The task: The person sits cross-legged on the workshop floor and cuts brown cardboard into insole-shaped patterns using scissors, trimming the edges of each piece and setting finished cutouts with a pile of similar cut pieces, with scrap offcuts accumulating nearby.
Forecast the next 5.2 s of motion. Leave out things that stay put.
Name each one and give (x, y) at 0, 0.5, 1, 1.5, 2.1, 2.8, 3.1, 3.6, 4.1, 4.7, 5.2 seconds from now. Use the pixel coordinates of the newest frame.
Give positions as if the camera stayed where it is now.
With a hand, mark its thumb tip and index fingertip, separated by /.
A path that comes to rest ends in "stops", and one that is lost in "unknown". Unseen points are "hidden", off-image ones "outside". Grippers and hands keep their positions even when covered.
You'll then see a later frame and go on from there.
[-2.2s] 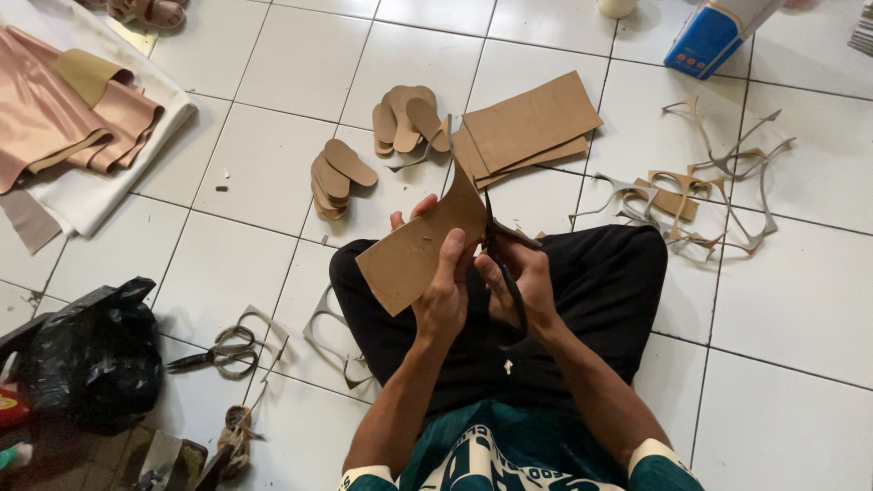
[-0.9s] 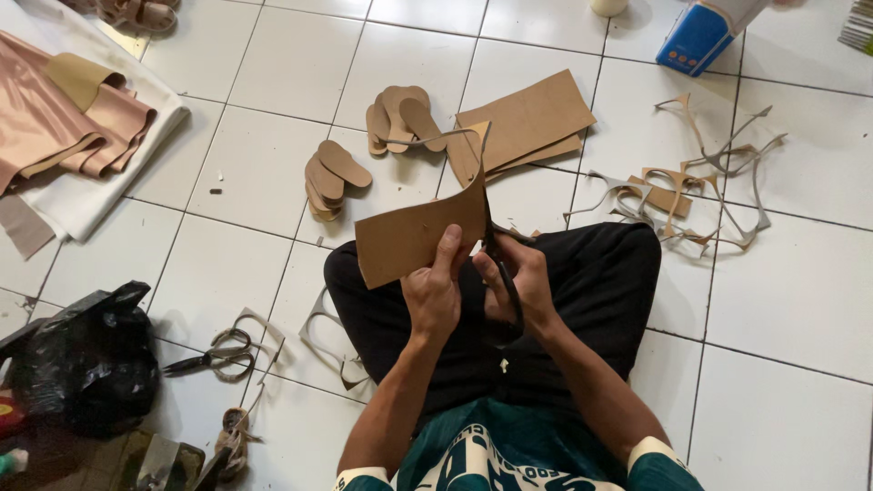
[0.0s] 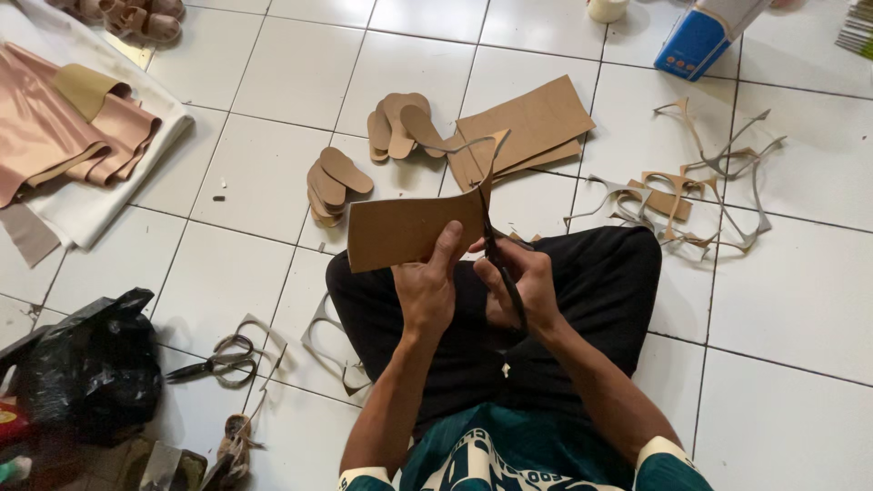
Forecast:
black scissors: (496, 262) (503, 261) (507, 264) (501, 253) (501, 260) (509, 270) (503, 268) (507, 274) (508, 278) (501, 282) (508, 287)
brown cardboard insole piece: (413, 232) (417, 229) (417, 222) (419, 186) (422, 193) (431, 198) (435, 199) (441, 210) (443, 212) (441, 222) (452, 235)
left hand: (453, 227)/(448, 214) (455, 231)/(454, 217) (461, 235)/(457, 221) (454, 209)/(436, 187) (453, 224)/(439, 202) (456, 233)/(445, 208) (453, 225)/(445, 202) (454, 236)/(447, 208) (456, 235)/(448, 209) (445, 232)/(432, 205) (457, 244)/(445, 214)
right hand: (476, 264)/(478, 257) (483, 267)/(487, 267) (487, 275)/(486, 265) (478, 252)/(481, 246) (482, 265)/(480, 255) (486, 277)/(490, 272) (483, 278)/(484, 272) (485, 281)/(488, 277) (491, 284)/(490, 278) (481, 291)/(488, 292) (487, 294)/(493, 298)

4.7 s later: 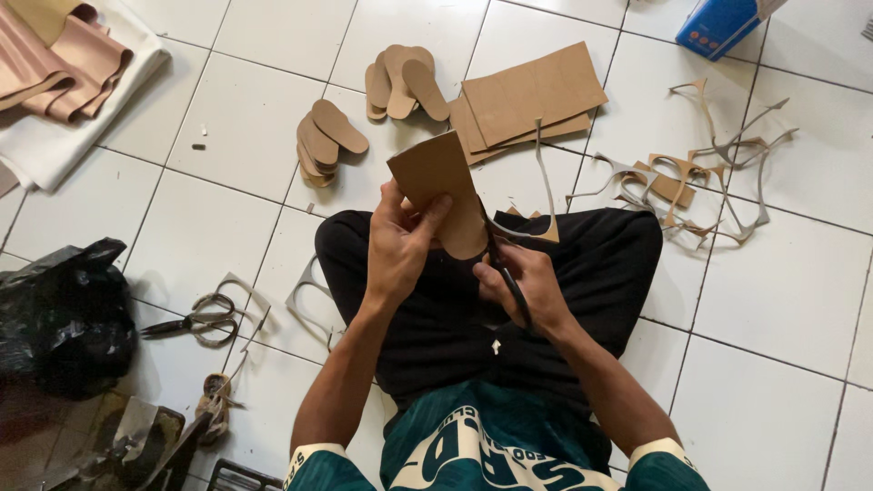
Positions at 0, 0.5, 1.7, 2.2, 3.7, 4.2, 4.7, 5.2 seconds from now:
black scissors: (498, 259) (505, 264) (510, 273) (506, 269) (511, 264) (509, 266) (510, 268) (509, 273)
brown cardboard insole piece: (442, 192) (453, 206) (464, 234) (468, 248) (477, 274) (469, 279) (464, 276) (448, 273)
left hand: (446, 203)/(433, 173) (457, 217)/(446, 184) (466, 220)/(461, 204) (466, 223)/(464, 209) (482, 243)/(482, 229) (480, 249)/(481, 236) (479, 251)/(477, 237) (463, 250)/(457, 242)
right hand: (477, 267)/(483, 268) (483, 270)/(488, 275) (483, 269)/(476, 249) (478, 267)/(475, 235) (491, 269)/(486, 257) (496, 275)/(490, 265) (497, 277)/(492, 263) (501, 285)/(495, 279)

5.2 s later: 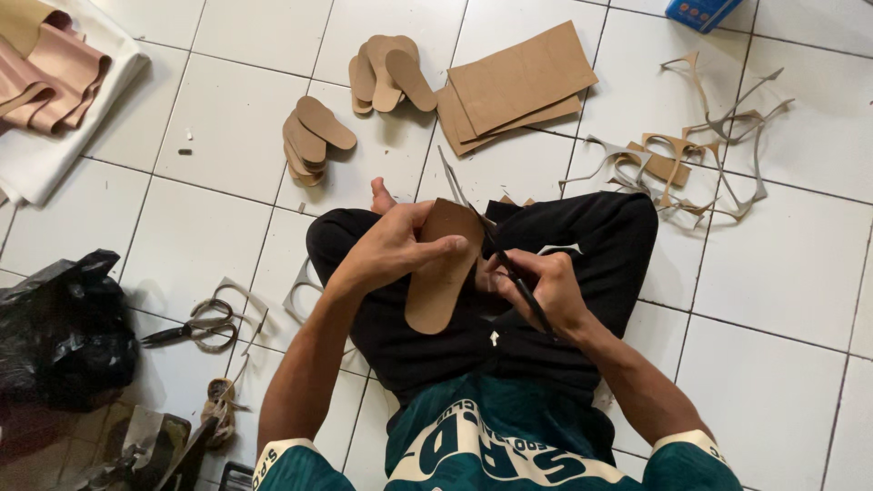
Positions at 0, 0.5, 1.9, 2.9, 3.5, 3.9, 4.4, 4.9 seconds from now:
black scissors: (505, 263) (477, 234) (488, 243) (486, 248) (487, 248) (477, 244) stops
brown cardboard insole piece: (443, 266) (415, 212) (414, 223) (410, 216) (407, 210) (411, 206) stops
left hand: (457, 243)/(451, 234) (437, 200)/(381, 174) (445, 216)/(378, 176) (440, 214)/(378, 180) (437, 213)/(378, 182) (438, 206)/(413, 183) (441, 200)/(435, 189) (446, 206)/(430, 179)
right hand: (496, 275)/(491, 269) (460, 243)/(457, 228) (468, 247)/(463, 234) (463, 249)/(460, 240) (466, 253)/(466, 249) (463, 250)/(461, 225) (460, 254)/(468, 225) (459, 246)/(471, 217)

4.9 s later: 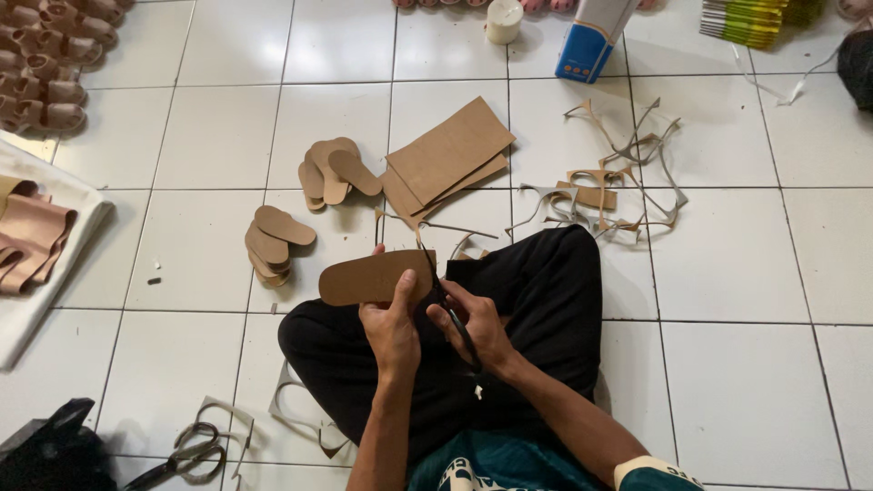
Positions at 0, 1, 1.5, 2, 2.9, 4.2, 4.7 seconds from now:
black scissors: (445, 301) (449, 297) (452, 298) (453, 301) (458, 303) stops
left hand: (406, 275)/(387, 253) (404, 272)/(395, 259) (404, 268)/(398, 258) (408, 273)/(406, 259) (409, 278)/(405, 258) (417, 287)/(418, 278) (417, 286)/(415, 280)
right hand: (424, 309)/(432, 279) (433, 306)/(433, 279) (439, 307)/(431, 291) (435, 308)/(436, 300) (441, 317)/(441, 310) (442, 318)/(446, 316) (446, 323)/(444, 315)

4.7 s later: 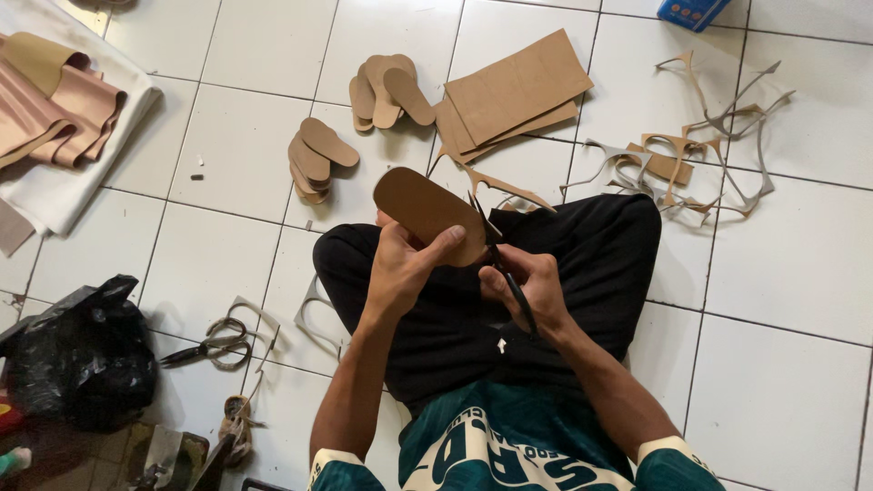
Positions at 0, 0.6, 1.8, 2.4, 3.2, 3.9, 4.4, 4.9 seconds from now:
black scissors: (499, 263) (500, 264) (502, 265) (525, 249) (611, 266) (666, 299) (660, 289) (642, 287)
brown cardboard insole piece: (430, 215) (431, 212) (432, 209) (412, 205) (524, 237) (571, 252) (544, 230) (536, 232)
left hand: (459, 230)/(457, 224) (458, 234)/(447, 207) (456, 232)/(449, 218) (432, 211)/(427, 195) (533, 214)/(539, 210) (608, 238)/(603, 231) (580, 215)/(572, 214) (594, 233)/(590, 231)
right hand: (481, 274)/(479, 265) (483, 277)/(482, 270) (484, 278)/(488, 275) (502, 261)/(505, 247) (570, 267)/(586, 255) (632, 296)/(648, 279) (632, 281)/(646, 269) (610, 279)/(619, 266)

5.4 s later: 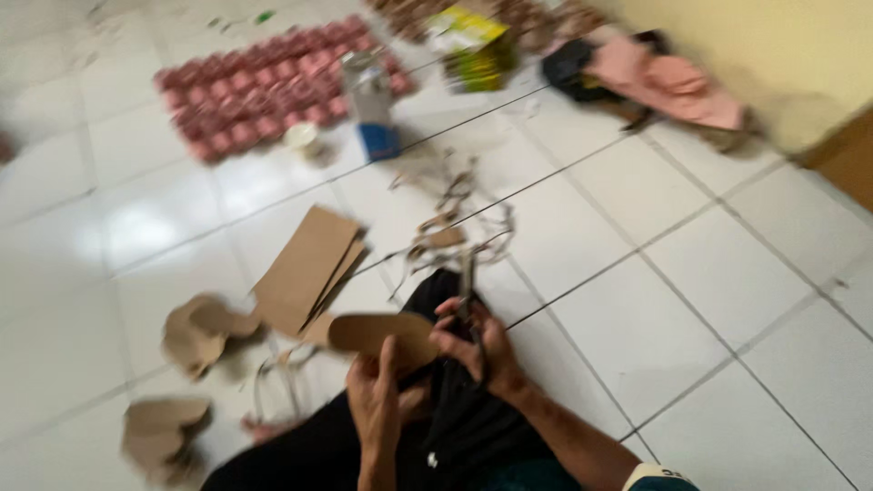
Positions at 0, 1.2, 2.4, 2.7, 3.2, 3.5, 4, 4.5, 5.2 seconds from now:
black scissors: (468, 314) (401, 372) (415, 356) (421, 365) (412, 342) (395, 352) (404, 368) (417, 367) (429, 337)
brown cardboard insole piece: (386, 338) (330, 400) (365, 395) (374, 404) (335, 366) (360, 379) (368, 399) (160, 425) (176, 423)
left hand: (389, 341)/(394, 335) (342, 393)/(333, 382) (350, 388)/(347, 373) (353, 392)/(345, 374) (327, 396)/(316, 402) (362, 397)/(337, 391) (350, 395)/(334, 377) (117, 416)/(71, 424) (246, 401)/(205, 362)
right hand: (435, 338)/(441, 313) (416, 403)/(396, 358) (402, 395)/(398, 376) (413, 405)/(406, 385) (392, 362)/(392, 344) (379, 385)/(376, 360) (391, 402)/(383, 379) (403, 391)/(398, 377) (407, 351)/(405, 343)

